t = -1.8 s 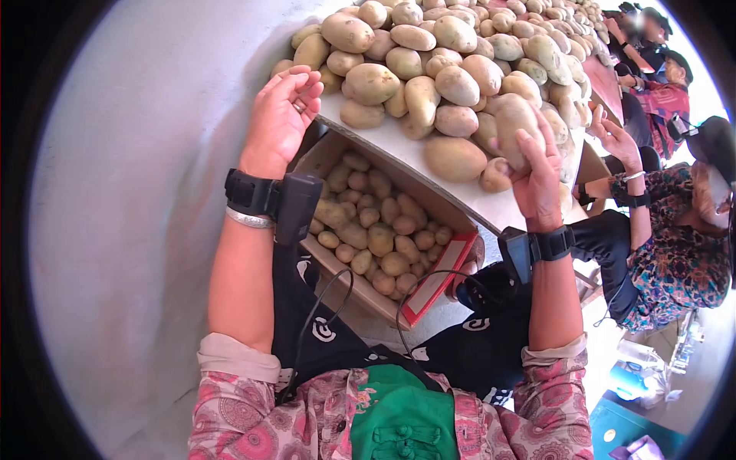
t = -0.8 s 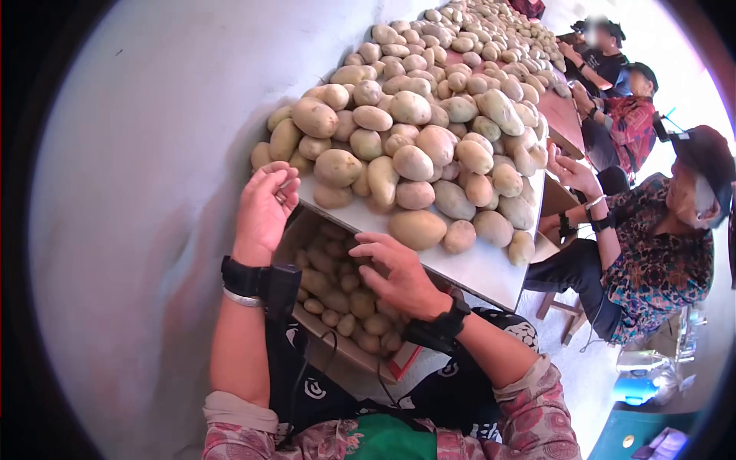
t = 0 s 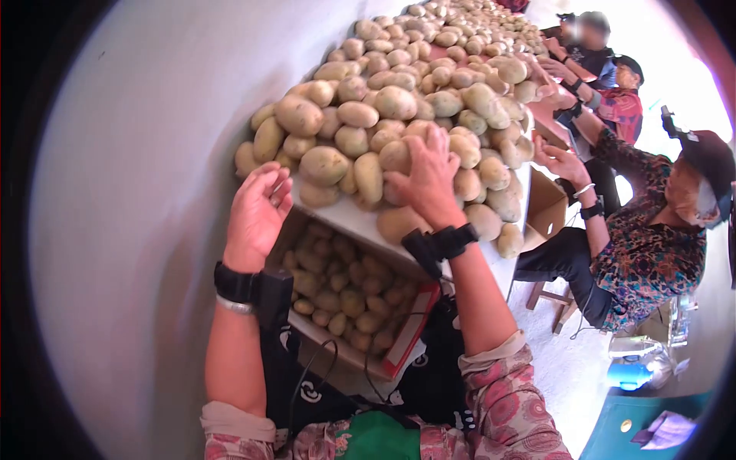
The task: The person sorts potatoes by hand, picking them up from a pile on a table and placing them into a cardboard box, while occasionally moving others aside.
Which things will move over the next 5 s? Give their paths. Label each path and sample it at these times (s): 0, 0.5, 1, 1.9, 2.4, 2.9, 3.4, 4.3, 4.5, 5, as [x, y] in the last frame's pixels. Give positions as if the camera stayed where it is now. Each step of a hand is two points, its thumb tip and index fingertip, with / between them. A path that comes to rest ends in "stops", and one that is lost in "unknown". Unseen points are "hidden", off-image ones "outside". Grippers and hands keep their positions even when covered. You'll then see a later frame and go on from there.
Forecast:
rounded beige potato: [396, 156] [439, 177] hidden hidden hidden hidden hidden hidden hidden hidden
smooth oval potato: [358, 114] [358, 114] [358, 114] [358, 114] [358, 114] [348, 116] [357, 185] [374, 300] [360, 326] hidden
left hand: [270, 174]/[271, 165] [250, 171]/[256, 165] [249, 179]/[253, 171] [237, 184]/[233, 182] [238, 176]/[240, 170] [240, 179]/[239, 174] [234, 170]/[234, 175] [239, 184]/[236, 182] [248, 192]/[244, 183] [291, 181]/[262, 155]
right hand: [391, 177]/[408, 141] [445, 161]/[435, 141] [346, 302]/[340, 282] [358, 289]/[378, 294] [364, 258]/[373, 261] [339, 134]/[343, 104] [347, 114]/[360, 104] [370, 317]/[363, 291] [363, 332]/[354, 306] [359, 352]/[349, 342]

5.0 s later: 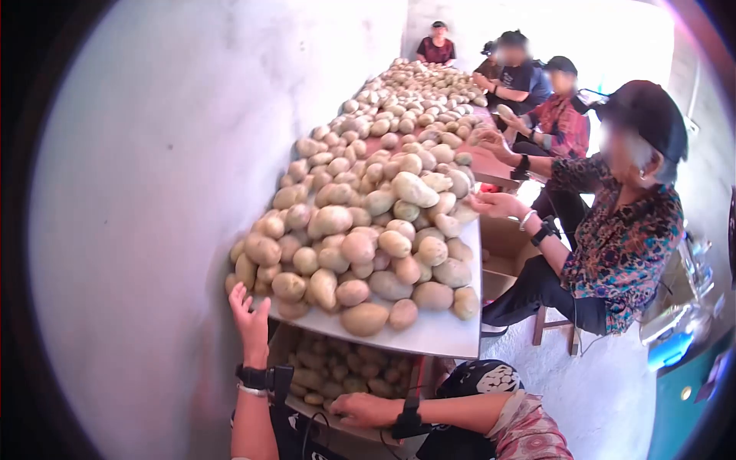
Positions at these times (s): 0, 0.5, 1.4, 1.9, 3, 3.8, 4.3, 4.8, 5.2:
large spotted tan potato: [262, 250] [261, 248] [264, 248] [239, 242] [291, 365] hidden hidden hidden hidden
left hand: [263, 300]/[241, 283] [269, 259]/[237, 236] [281, 268]/[258, 227] [257, 253]/[233, 226] [298, 371]/[283, 359] [241, 450]/[233, 395] outside/[203, 416] outside unknown
right hand: [345, 420]/[337, 413] [350, 414]/[343, 408] [357, 411]/[351, 408] [353, 404]/[353, 398] [436, 338]/[429, 333] [455, 372]/[448, 369] [439, 380]/[437, 377] [431, 385]/[429, 378] [432, 383]/[430, 378]

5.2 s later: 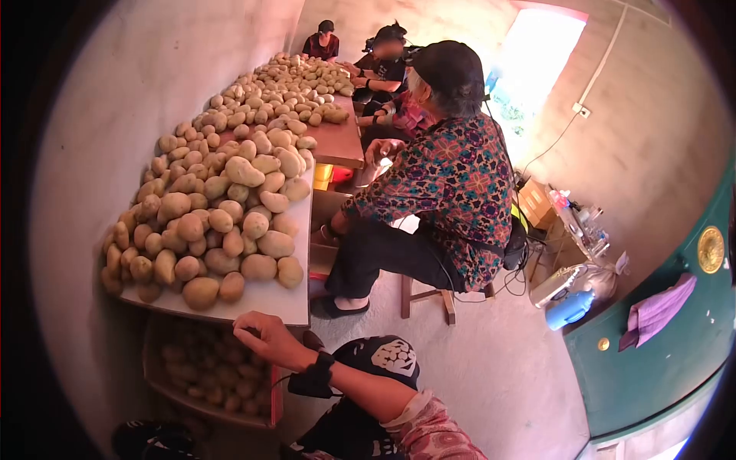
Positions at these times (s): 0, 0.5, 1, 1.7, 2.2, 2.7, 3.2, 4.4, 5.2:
pale yellow potato: [221, 221] [221, 221] [221, 221] [221, 221] [222, 223] [240, 184] [221, 318] hidden hidden
right hand: [239, 332]/[240, 329] [236, 334]/[237, 331] [226, 342]/[225, 337] [220, 245]/[219, 236] [212, 235]/[215, 210] [228, 195]/[230, 178] [182, 307]/[183, 299] [187, 240]/[182, 211] [180, 229]/[178, 208]

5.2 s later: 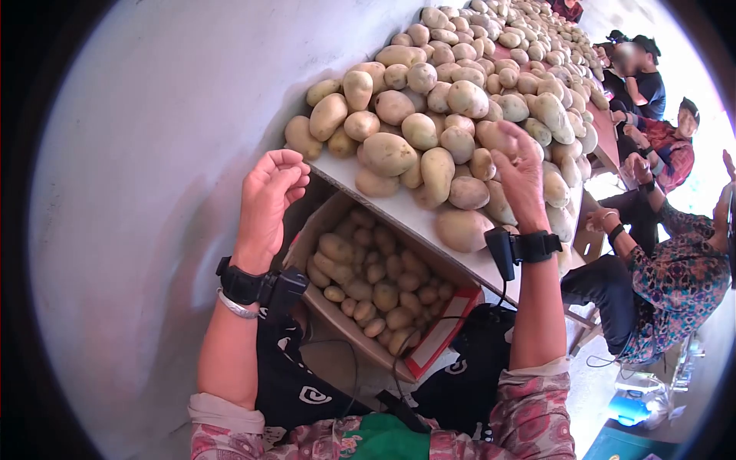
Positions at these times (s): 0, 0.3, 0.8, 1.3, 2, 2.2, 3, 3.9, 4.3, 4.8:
pale pink potato: [497, 138] [468, 206] hidden hidden hidden hidden hidden hidden hidden hidden
pinkish brown oval potato: [468, 192] [468, 192] [468, 192] [464, 193] [483, 181] [505, 200] hidden hidden hidden hidden
left hand: [294, 165]/[299, 158] [297, 165]/[299, 157] [319, 168]/[323, 162] [316, 167]/[320, 154] [314, 165]/[314, 150] [313, 169]/[316, 156] [339, 172]/[343, 159] [436, 111]/[423, 84] [381, 128]/[378, 101] [397, 177]/[417, 133]
right hand: [493, 153]/[500, 122] [484, 196]/[457, 179] [429, 252]/[428, 224] [457, 213]/[463, 182] [481, 187]/[485, 166] [521, 178]/[498, 172] [447, 272]/[448, 267] [383, 350]/[366, 293] [375, 418]/[340, 395] [373, 381]/[356, 359]

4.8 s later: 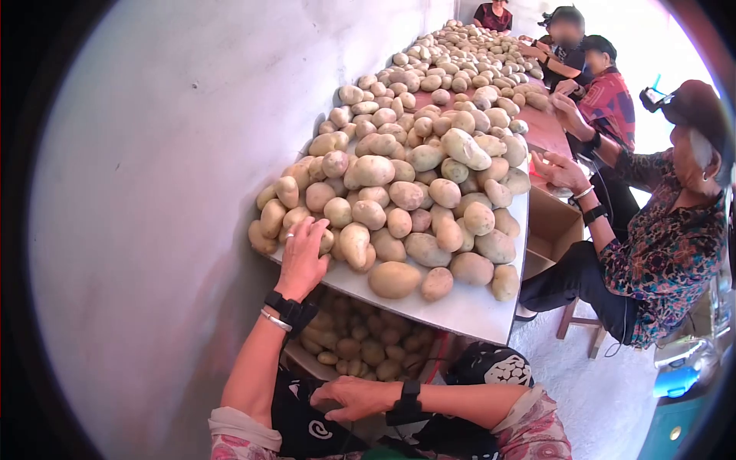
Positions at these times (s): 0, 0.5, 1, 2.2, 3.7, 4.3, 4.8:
large greenish tan potato: [316, 238] [294, 275] [322, 325] hidden hidden hidden hidden
small round pinkish potato: [436, 284] [436, 284] [436, 284] [436, 284] [436, 284] [433, 281] [426, 305]
left hand: [322, 257]/[325, 221] [307, 278]/[298, 256] [322, 309]/[323, 309] [260, 276]/[260, 265] [258, 268]/[259, 258] [265, 267]/[267, 256] [273, 265]/[275, 257]
right hand: [330, 416]/[317, 400] [413, 255]/[396, 257] [459, 224]/[436, 228] [347, 266]/[337, 232] [328, 342]/[312, 313] [426, 298]/[427, 282] [424, 319]/[431, 293]

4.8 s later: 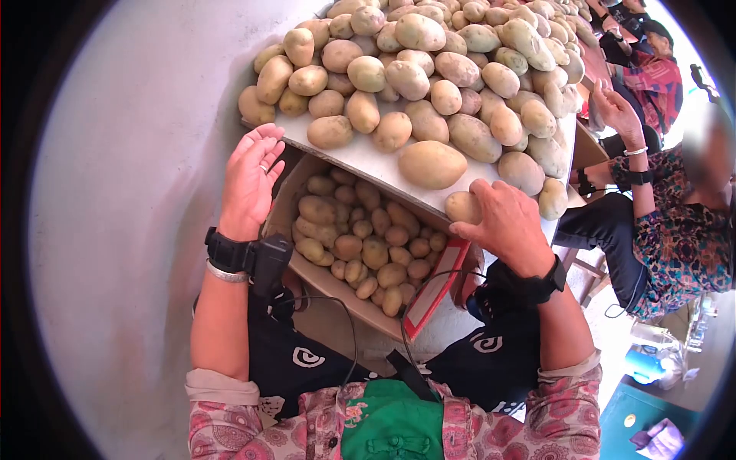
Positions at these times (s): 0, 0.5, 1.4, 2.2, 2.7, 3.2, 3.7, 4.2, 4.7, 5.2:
small round pinkish potato: [463, 208] [404, 248] hidden hidden hidden hidden hidden hidden hidden hidden
large golden oval potato: [431, 164] [431, 164] [429, 170] [391, 243] [330, 262] hidden hidden hidden hidden hidden
small pale peach potato: [445, 97] [445, 97] [445, 97] [445, 97] [445, 97] [445, 97] [445, 97] [444, 97] [454, 92] [356, 251]
left hand: [268, 137]/[272, 127] [268, 138]/[272, 128] [265, 137]/[270, 127] [248, 137]/[253, 127] [234, 139]/[239, 128] [241, 141]/[246, 130] [265, 142]/[267, 132] [253, 142]/[256, 130] [247, 147]/[253, 135] [249, 141]/[255, 131]
right hand: [468, 226]/[482, 193] [405, 268]/[421, 233] [437, 178]/[447, 149] [396, 273]/[390, 225] [337, 289]/[332, 256] [359, 291]/[347, 272] [426, 192]/[424, 162] [434, 117]/[440, 79] [441, 103]/[453, 73] [351, 272]/[339, 241]

